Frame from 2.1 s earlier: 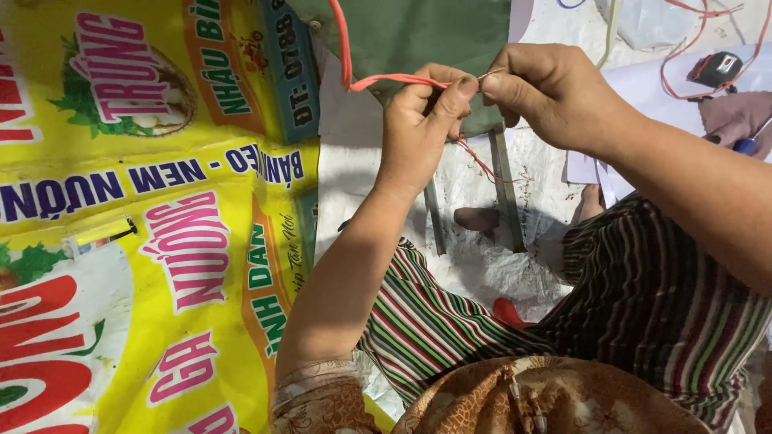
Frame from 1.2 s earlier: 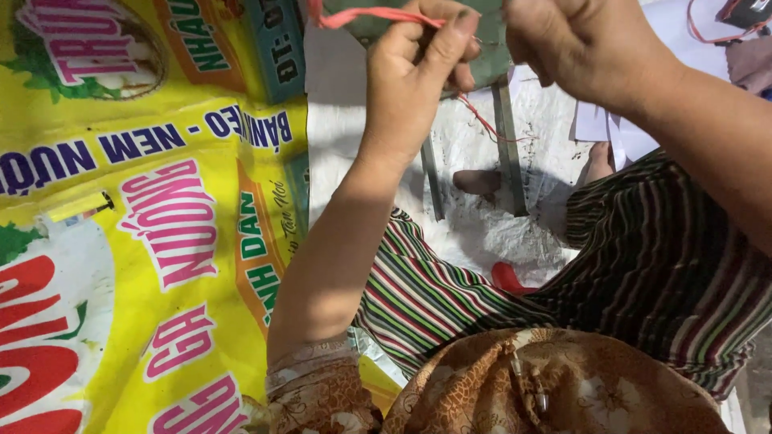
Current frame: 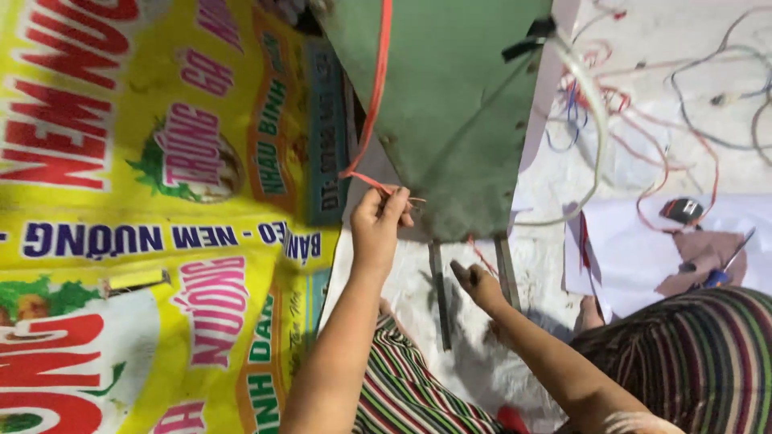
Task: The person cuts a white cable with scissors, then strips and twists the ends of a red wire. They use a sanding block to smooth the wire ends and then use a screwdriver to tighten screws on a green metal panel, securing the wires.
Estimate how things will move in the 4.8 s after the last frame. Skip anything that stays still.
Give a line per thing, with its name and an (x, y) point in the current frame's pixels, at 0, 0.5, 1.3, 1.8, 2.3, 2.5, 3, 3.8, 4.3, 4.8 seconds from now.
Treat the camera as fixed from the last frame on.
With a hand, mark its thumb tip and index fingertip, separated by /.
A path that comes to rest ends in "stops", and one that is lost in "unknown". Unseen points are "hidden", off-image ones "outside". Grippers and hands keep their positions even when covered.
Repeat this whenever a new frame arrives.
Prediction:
red twisted wire: (379, 84) outside outside outside outside outside outside (493, 23) (485, 22) (469, 48)
worn brown sanding pad: (463, 274) outside outside outside outside outside outside outside outside outside
left hand: (402, 191)/(404, 196) (424, 190)/(427, 193) (444, 201)/(447, 207) (441, 204)/(445, 208) (444, 205)/(446, 212) (443, 203)/(445, 213) (436, 197)/(443, 201) (438, 184)/(441, 188) (439, 183)/(438, 187) (428, 179)/(431, 185)
right hand: (460, 280)/(470, 280) outside outside outside outside outside outside outside outside outside

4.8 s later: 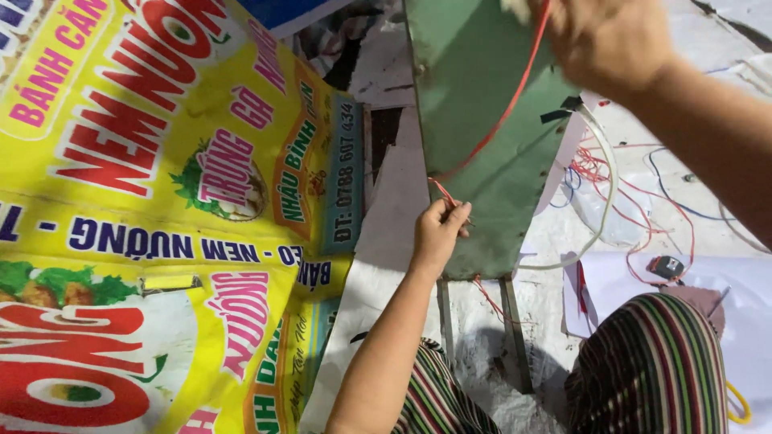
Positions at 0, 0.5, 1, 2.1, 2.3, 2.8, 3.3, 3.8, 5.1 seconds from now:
red twisted wire: (513, 102) (478, 111) (465, 98) (425, 132) (424, 134) (409, 134) (372, 152) (371, 160) (383, 122)
worn brown sanding pad: (521, 8) (484, 127) (461, 178) (533, 143) (523, 157) (522, 142) (509, 134) (448, 165) hidden
left hand: (465, 209)/(466, 214) (453, 204)/(453, 210) (449, 202)/(448, 211) (445, 196)/(447, 200) (443, 194)/(443, 199) (439, 193)/(438, 196) (409, 183)/(411, 187) (398, 184)/(400, 190) (450, 205)/(445, 198)
right hand: (544, 1)/outside (510, 137)/(483, 115) (484, 185)/(488, 187) (535, 155)/(537, 127) (528, 168)/(526, 142) (526, 155)/(531, 128) (510, 151)/(514, 123) (458, 174)/(444, 149) (664, 362)/(664, 362)

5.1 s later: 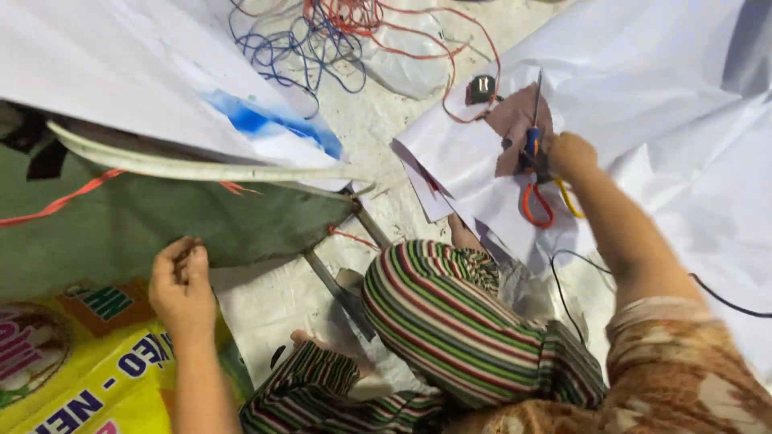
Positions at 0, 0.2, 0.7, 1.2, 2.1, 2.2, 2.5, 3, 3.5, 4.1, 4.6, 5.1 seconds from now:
red twisted wire: (63, 203) (63, 203) (63, 203) (63, 203) outside outside outside stops
blue and orange screwdriver: (534, 135) (527, 140) (518, 117) (497, 63) outside outside outside hidden hidden hidden hidden hidden
left hand: (201, 249)/(190, 244) (205, 266)/(192, 259) (198, 282)/(199, 280) (256, 288)/(254, 266) outside outside outside unknown
right hand: (549, 150)/(550, 146) (526, 142)/(532, 130) unknown

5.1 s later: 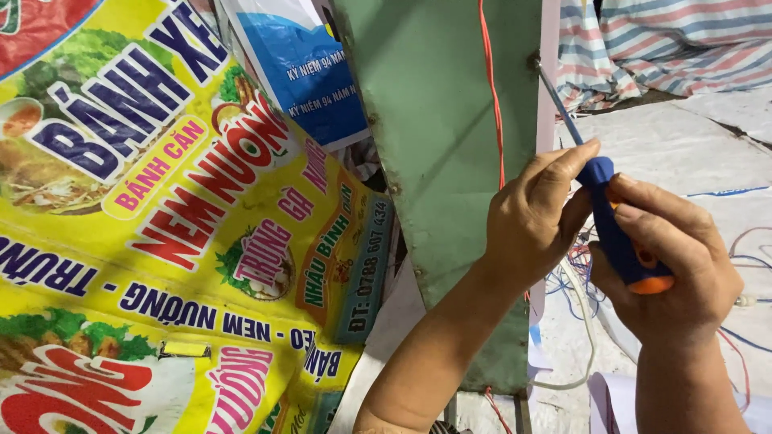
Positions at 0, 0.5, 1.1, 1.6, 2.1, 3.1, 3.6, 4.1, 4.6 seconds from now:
blue and orange screwdriver: (595, 171) (595, 160) (607, 176) (594, 154) (627, 151) (621, 150) (604, 157) (594, 145) (595, 146)
left hand: (598, 185)/(590, 143) (596, 174)/(588, 135) (618, 176)/(620, 141) (615, 158)/(611, 136) (622, 158)/(632, 127) (608, 140)/(606, 133) (616, 161)/(617, 130) (601, 158)/(582, 154) (628, 175)/(620, 146)
right hand: (588, 241)/(627, 221) (584, 242)/(693, 212) (613, 220)/(616, 215) (637, 223)/(679, 191) (664, 225)/(681, 199) (682, 206)/(685, 198) (639, 234)/(625, 206) (655, 214)/(652, 182) (636, 213)/(682, 179)

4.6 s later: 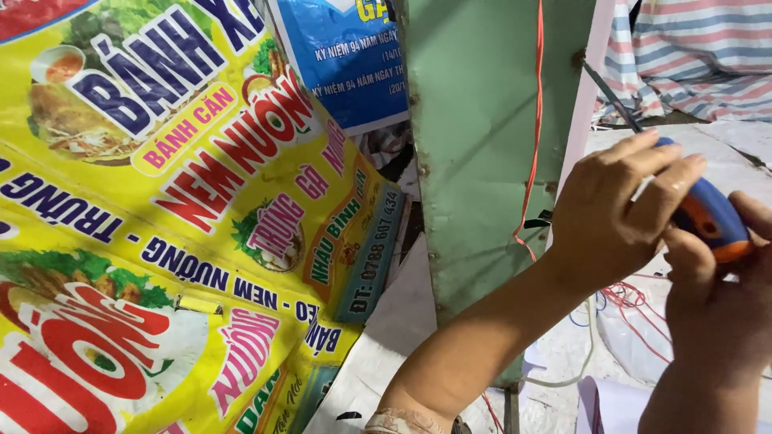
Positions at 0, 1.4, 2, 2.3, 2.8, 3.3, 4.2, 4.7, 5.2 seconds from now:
blue and orange screwdriver: (663, 153) (638, 163) (383, 192) (377, 195) (375, 196) (399, 192) (415, 185) (419, 176) (435, 195)
left hand: (696, 187)/(697, 155) (676, 200)/(662, 170) (392, 202)/(362, 206) (385, 202)/(355, 207) (384, 204)/(353, 210) (409, 199)/(382, 204) (459, 192)/(440, 185) (463, 193)/(441, 187) (448, 205)/(424, 205)
right hand: (688, 228)/(747, 200) (634, 254)/(703, 213) (659, 289)/(666, 254) (657, 285)/(657, 257) (641, 280)/(642, 252) (534, 290)/(532, 258) (395, 278)/(368, 248) (389, 274)/(364, 239) (423, 299)/(410, 283)

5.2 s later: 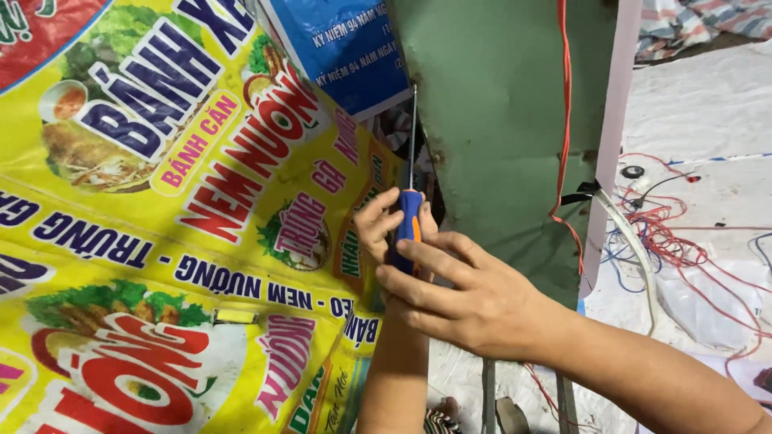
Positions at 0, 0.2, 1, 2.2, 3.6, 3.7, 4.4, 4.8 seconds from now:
blue and orange screwdriver: (410, 201) (429, 224) (430, 246) (431, 248) (437, 241) (438, 242) (401, 243) (410, 280)
left hand: (429, 207)/(400, 214) (446, 225)/(414, 237) (446, 245)/(424, 253) (447, 250)/(424, 256) (456, 243)/(435, 242) (445, 268)/(435, 242) (415, 254)/(395, 248) (422, 279)/(400, 278)
right hand: (414, 317)/(398, 301) (429, 339)/(405, 326) (442, 346)/(414, 328) (445, 346)/(416, 328) (460, 323)/(425, 300) (465, 317)/(427, 294) (459, 313)/(424, 306) (565, 236)/(561, 236)

